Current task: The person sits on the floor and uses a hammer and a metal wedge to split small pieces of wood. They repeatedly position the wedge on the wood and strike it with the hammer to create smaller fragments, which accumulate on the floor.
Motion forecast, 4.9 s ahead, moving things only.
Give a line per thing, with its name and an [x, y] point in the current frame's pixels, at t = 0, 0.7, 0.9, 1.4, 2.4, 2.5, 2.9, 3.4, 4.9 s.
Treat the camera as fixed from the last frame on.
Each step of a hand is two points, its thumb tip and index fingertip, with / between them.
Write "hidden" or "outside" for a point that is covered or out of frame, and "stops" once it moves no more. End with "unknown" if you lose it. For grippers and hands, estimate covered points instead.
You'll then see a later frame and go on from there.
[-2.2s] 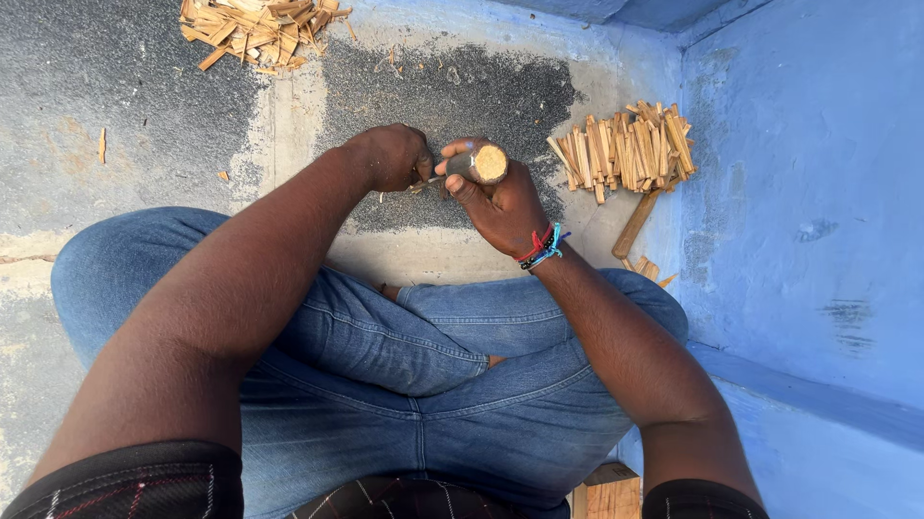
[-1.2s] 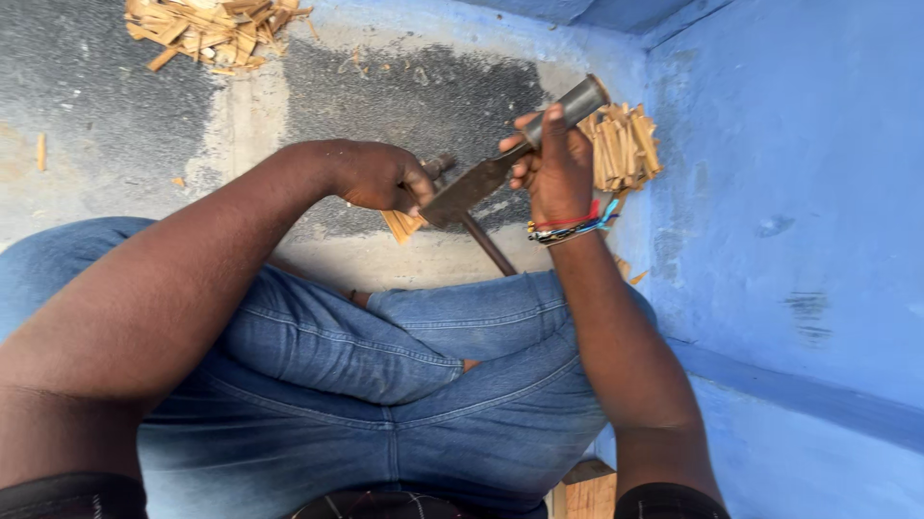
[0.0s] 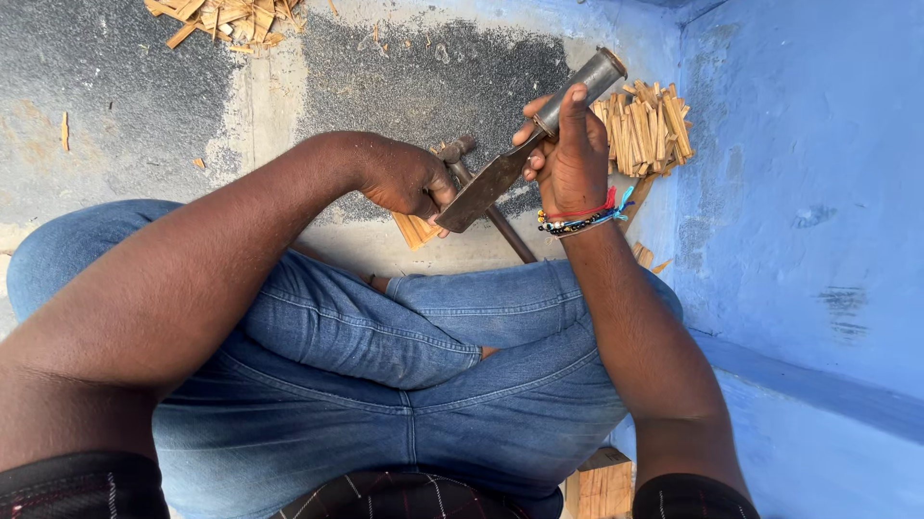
wide-bladed metal chisel: [530, 143] [527, 143] [527, 142] [522, 144] [454, 160] [457, 165] [451, 184] [516, 143] [584, 157]
small flat piece of wood: [416, 228] [414, 231] [413, 231] [417, 229] [409, 189] [412, 187] [415, 187] [400, 175] [448, 200]
left hand: [436, 226]/[445, 223] [434, 224]/[446, 225] [432, 226]/[443, 229] [428, 218]/[443, 217] [405, 185]/[415, 182] [407, 181]/[412, 175] [412, 186]/[416, 185] [394, 163]/[397, 160] [447, 220]/[447, 217]
right hand: [584, 91]/[534, 114] [577, 93]/[531, 113] [577, 95]/[529, 114] [561, 102]/[524, 112] [437, 171]/[442, 149] [439, 182]/[447, 155] [425, 204]/[434, 171] [516, 133]/[515, 123] [632, 118]/[591, 131]

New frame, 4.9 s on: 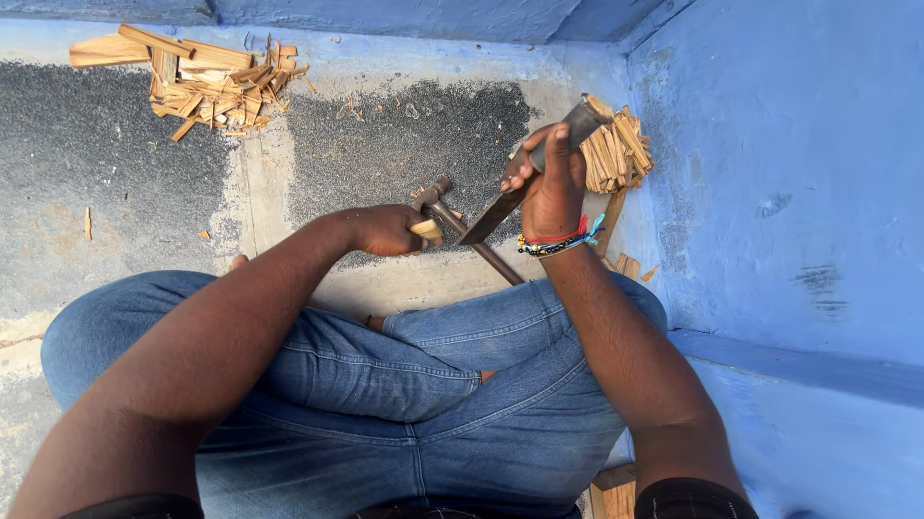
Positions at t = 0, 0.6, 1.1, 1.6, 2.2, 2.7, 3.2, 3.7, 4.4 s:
wide-bladed metal chisel: [531, 173] [506, 183] [499, 173] [460, 169] [455, 162] [407, 152] [414, 156] stops
small flat piece of wood: [426, 229] [436, 265] [410, 237] [376, 200] [379, 204] stops
left hand: [426, 248]/[428, 245] [433, 291]/[430, 268] [393, 242]/[409, 232] [354, 213]/[372, 197] [362, 205]/[368, 207] [371, 205]/[373, 197] [372, 205]/[375, 203] stops
right hand: [565, 132]/[535, 149] [534, 138]/[509, 155] [519, 134]/[502, 144] [456, 162]/[457, 144] [424, 146]/[450, 145] [383, 117]/[405, 127] [398, 117]/[412, 124] stops

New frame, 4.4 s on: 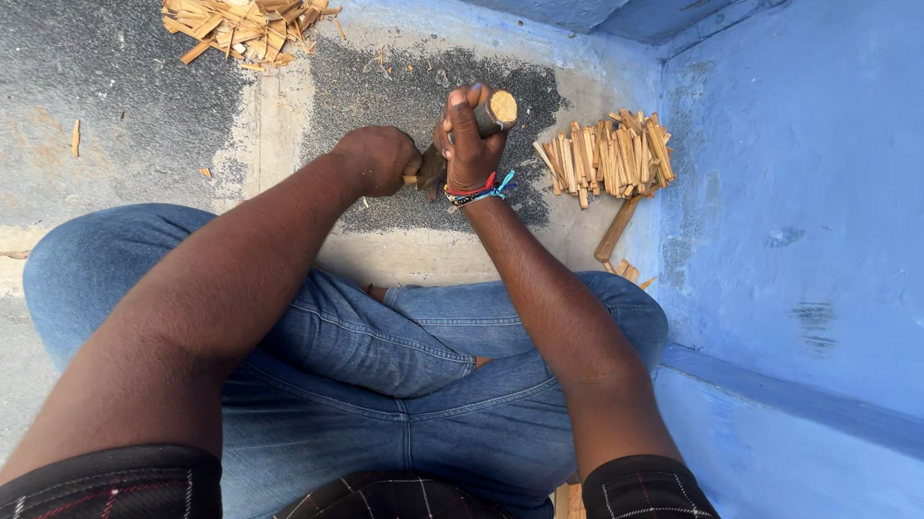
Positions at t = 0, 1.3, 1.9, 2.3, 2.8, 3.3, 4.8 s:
wide-bladed metal chisel: [459, 140] [466, 135] [457, 141] [463, 139] [458, 144] [467, 117] [454, 141]
right hand: [454, 98]/[461, 108] [463, 89]/[468, 110] [449, 97]/[457, 103] [460, 97]/[468, 113] [451, 104]/[456, 108] [483, 80]/[468, 96] [503, 103]/[462, 131]

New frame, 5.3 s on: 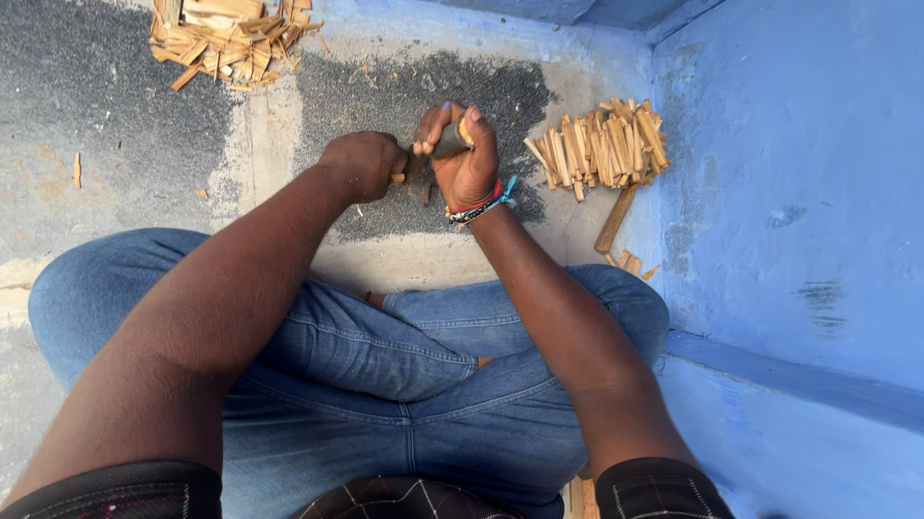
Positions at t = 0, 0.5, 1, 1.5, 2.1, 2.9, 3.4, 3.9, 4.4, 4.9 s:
wide-bladed metal chisel: [432, 150] [434, 149] [428, 157] [433, 157] [433, 155] [429, 156] [504, 110] [474, 99] [544, 98] [499, 93]
small flat piece of wood: [397, 177] [394, 182] [398, 177] [396, 180] [398, 178] [395, 173] [373, 156] [390, 86] outside outside
left hand: [382, 184]/[393, 177] [380, 187]/[388, 182] [385, 182]/[392, 178] [382, 188]/[390, 184] [382, 187]/[393, 183] [379, 184]/[393, 175] [389, 123]/[398, 146] [389, 39]/[407, 93] outside outside
right hand: [477, 108]/[442, 137] [480, 114]/[441, 140] [479, 119]/[439, 148] [483, 119]/[444, 149] [478, 117]/[443, 149] [471, 115]/[435, 147] [626, 88]/[540, 106] [444, 101]/[468, 90] [523, 95]/[516, 72] [468, 172]/[502, 162]

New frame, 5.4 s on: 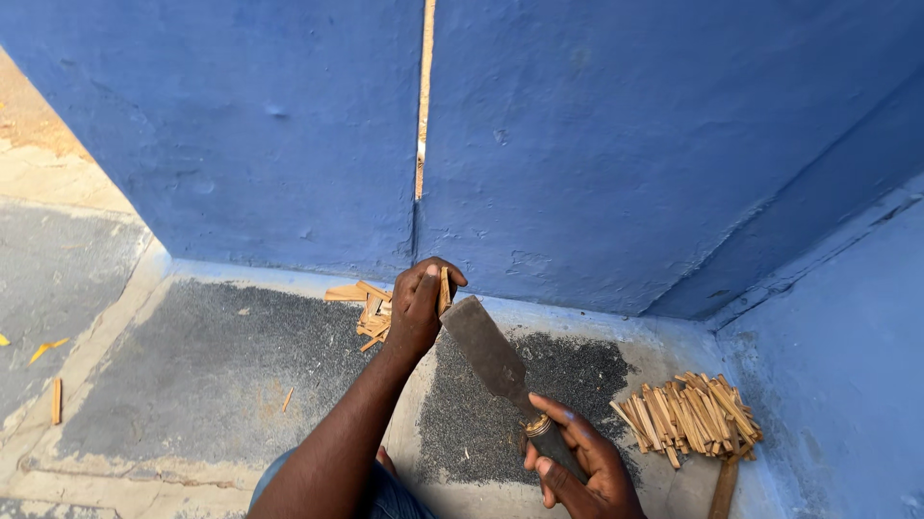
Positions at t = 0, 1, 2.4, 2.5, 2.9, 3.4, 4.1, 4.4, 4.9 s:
wide-bladed metal chisel: [521, 402] [515, 412] [540, 407] [526, 421] [515, 417] [513, 414] [518, 413] [517, 413] [556, 360]
small flat piece of wood: [445, 290] [442, 293] [447, 301] [444, 306] [447, 305] [449, 309] [457, 305] [457, 306] [494, 346]
left hand: [433, 266]/[459, 284] [432, 267]/[458, 290] [441, 278]/[459, 303] [439, 276]/[458, 302] [443, 278]/[461, 302] [447, 279]/[462, 305] [451, 280]/[464, 305] [452, 278]/[463, 303] [489, 320]/[493, 341]
right hand: [542, 452]/[536, 397] [548, 459]/[533, 405] [532, 458]/[543, 394] [531, 468]/[539, 399] [522, 466]/[520, 403] [523, 462]/[513, 396] [533, 461]/[523, 403] [526, 454]/[522, 397] [556, 395]/[559, 357]

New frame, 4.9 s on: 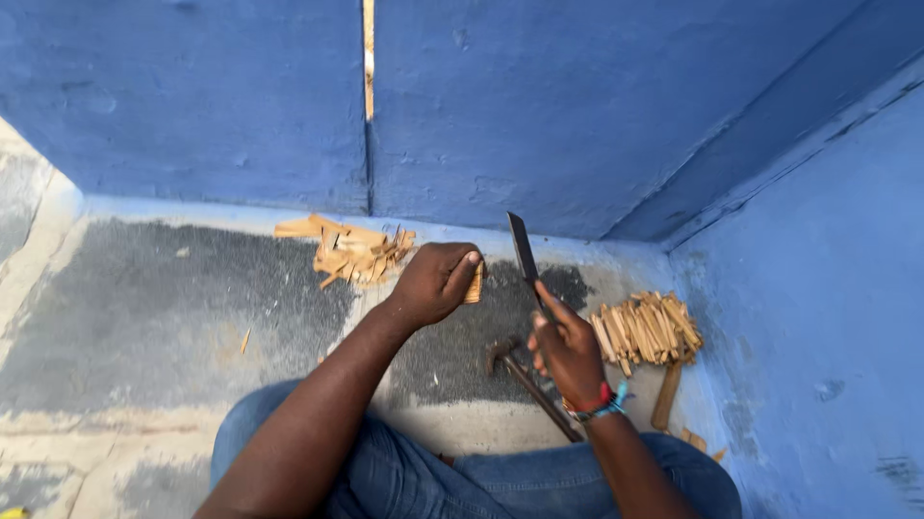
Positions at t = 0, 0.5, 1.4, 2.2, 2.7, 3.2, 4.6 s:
wide-bladed metal chisel: [537, 296] [500, 339] [487, 343] [546, 292] [489, 340] [491, 338] [530, 334]
small flat piece of wood: [475, 283] [430, 240] [425, 243] [486, 283] [422, 247] [427, 245] [459, 334]
left hand: [471, 256]/[474, 277] [424, 208]/[427, 230] [417, 209]/[420, 234] [482, 258]/[475, 278] [410, 212]/[415, 234] [417, 215]/[419, 239] [446, 352]/[462, 320]
right hand: [537, 329]/[539, 293] [506, 378]/[503, 325] [501, 382]/[494, 331] [544, 313]/[548, 281] [500, 379]/[494, 328] [500, 374]/[497, 326] [509, 339]/[528, 324]

